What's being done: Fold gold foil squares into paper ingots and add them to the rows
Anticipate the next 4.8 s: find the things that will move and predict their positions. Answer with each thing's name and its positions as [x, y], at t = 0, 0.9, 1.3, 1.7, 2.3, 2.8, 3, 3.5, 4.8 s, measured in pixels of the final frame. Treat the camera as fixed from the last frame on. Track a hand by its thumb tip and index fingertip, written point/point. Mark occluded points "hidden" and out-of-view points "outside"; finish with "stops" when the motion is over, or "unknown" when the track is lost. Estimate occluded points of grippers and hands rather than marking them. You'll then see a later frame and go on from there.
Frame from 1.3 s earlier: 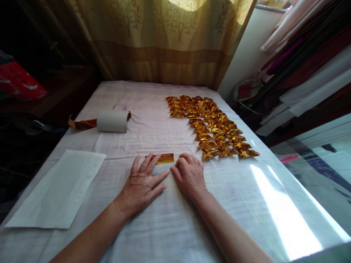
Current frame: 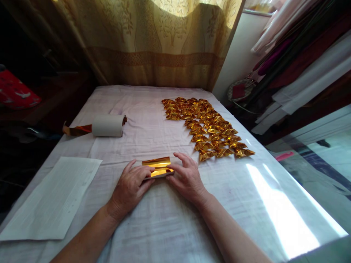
left hand: [151, 179]/[151, 178] [161, 195]/[163, 174] [157, 186]/[157, 168] [155, 184]/[158, 173] [149, 174]/[153, 170] [162, 191]/[163, 174] stops
right hand: [168, 174]/[167, 167] [172, 162]/[171, 155] [176, 180]/[164, 164] [166, 177]/[164, 176] [165, 167]/[165, 169] [164, 166]/[166, 169] [164, 165]/[166, 168] [166, 165]/[167, 161] [170, 169]/[166, 166]

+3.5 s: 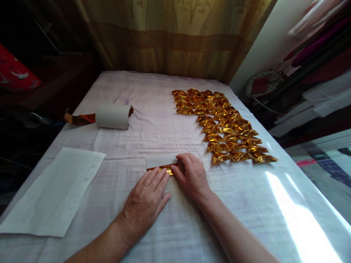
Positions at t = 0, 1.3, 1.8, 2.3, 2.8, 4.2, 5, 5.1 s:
gold foil sheet with white backing: [163, 167] [163, 167] [162, 168] [161, 170] [160, 170] [170, 167] [167, 165] [167, 165]
left hand: [168, 193]/[170, 175] [169, 192]/[172, 176] [150, 200]/[155, 179] [148, 199]/[153, 179] [149, 197]/[154, 179] [165, 183]/[161, 181] [161, 175]/[156, 179] [161, 174]/[156, 178]
right hand: [174, 164]/[175, 160] [178, 169]/[174, 165] [177, 169]/[174, 166] [174, 175]/[168, 164] [165, 191]/[166, 168] [167, 183]/[164, 180] [169, 172]/[170, 176] [169, 172]/[170, 176]

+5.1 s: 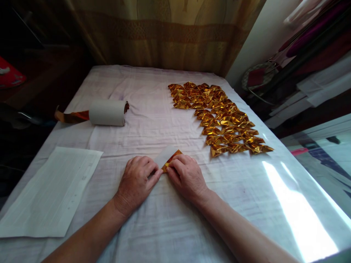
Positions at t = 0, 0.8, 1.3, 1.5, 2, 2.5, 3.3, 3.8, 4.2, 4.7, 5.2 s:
gold foil sheet with white backing: [166, 160] [165, 161] [166, 161] [167, 161] [166, 160] [170, 161] [169, 160] [166, 164] [167, 168] [167, 166] [165, 165]
left hand: [160, 170]/[156, 174] [160, 171]/[157, 169] [157, 171]/[156, 169] [157, 171]/[156, 169] [154, 171]/[155, 169] [165, 171]/[168, 167] [165, 172]/[166, 172] [156, 170]/[162, 167] [163, 187]/[171, 177] [163, 187]/[171, 176] [162, 186]/[173, 175]
right hand: [168, 167]/[170, 170] [166, 168]/[168, 170] [172, 169]/[171, 171] [169, 169]/[169, 171] [174, 169]/[171, 171] [181, 165]/[173, 167] [184, 164]/[174, 159] [175, 171]/[170, 171] [177, 178]/[173, 177] [175, 169]/[177, 171] [173, 167]/[179, 170]

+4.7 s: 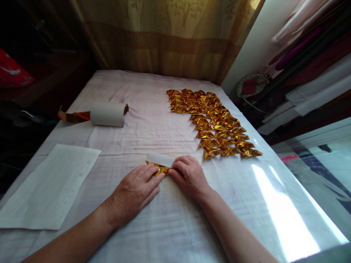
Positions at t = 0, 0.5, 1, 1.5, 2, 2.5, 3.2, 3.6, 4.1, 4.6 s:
left hand: [157, 186]/[165, 176] [156, 185]/[167, 174] [158, 186]/[166, 175] [159, 186]/[166, 176] [160, 187]/[165, 176] [159, 189]/[165, 177] [158, 183]/[165, 176] [150, 172]/[154, 166] [150, 171]/[151, 167] [152, 173]/[153, 168]
right hand: [169, 170]/[171, 171] [167, 168]/[173, 171] [167, 168]/[173, 170] [171, 166]/[171, 168] [165, 168]/[171, 167] [164, 166]/[171, 167] [168, 175]/[163, 171] [164, 179]/[163, 170] stops

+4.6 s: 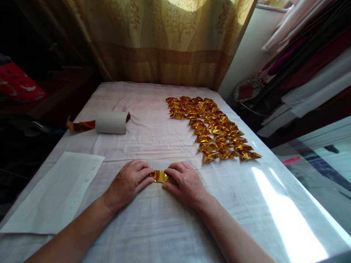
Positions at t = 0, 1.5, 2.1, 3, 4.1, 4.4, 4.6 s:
left hand: [153, 178]/[155, 173] [153, 175]/[154, 173] [152, 173]/[154, 168] [153, 174]/[156, 172] [149, 194]/[153, 175] stops
right hand: [164, 184]/[164, 174] [170, 173]/[170, 176] [169, 171]/[172, 174] [163, 184]/[164, 164] [167, 184]/[170, 163] [157, 186]/[155, 168] [153, 183]/[150, 168]

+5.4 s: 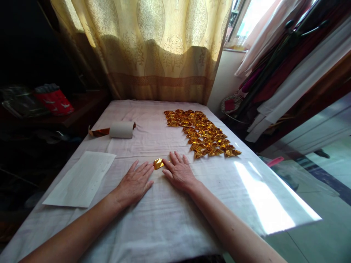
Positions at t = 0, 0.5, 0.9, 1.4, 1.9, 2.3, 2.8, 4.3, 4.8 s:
left hand: [153, 181]/[156, 169] [154, 168]/[153, 167] [155, 166]/[157, 163] [156, 168]/[161, 167] [151, 168]/[156, 168] [156, 173]/[156, 171] [156, 172]/[156, 171] [156, 175]/[155, 172] [150, 168]/[155, 166]
right hand: [162, 171]/[163, 160] [168, 169]/[167, 164] [170, 166]/[168, 168] [167, 167]/[165, 166] [164, 174]/[163, 175] [162, 173]/[161, 175] [161, 171]/[161, 172] [167, 165]/[164, 164] [175, 168]/[166, 158]

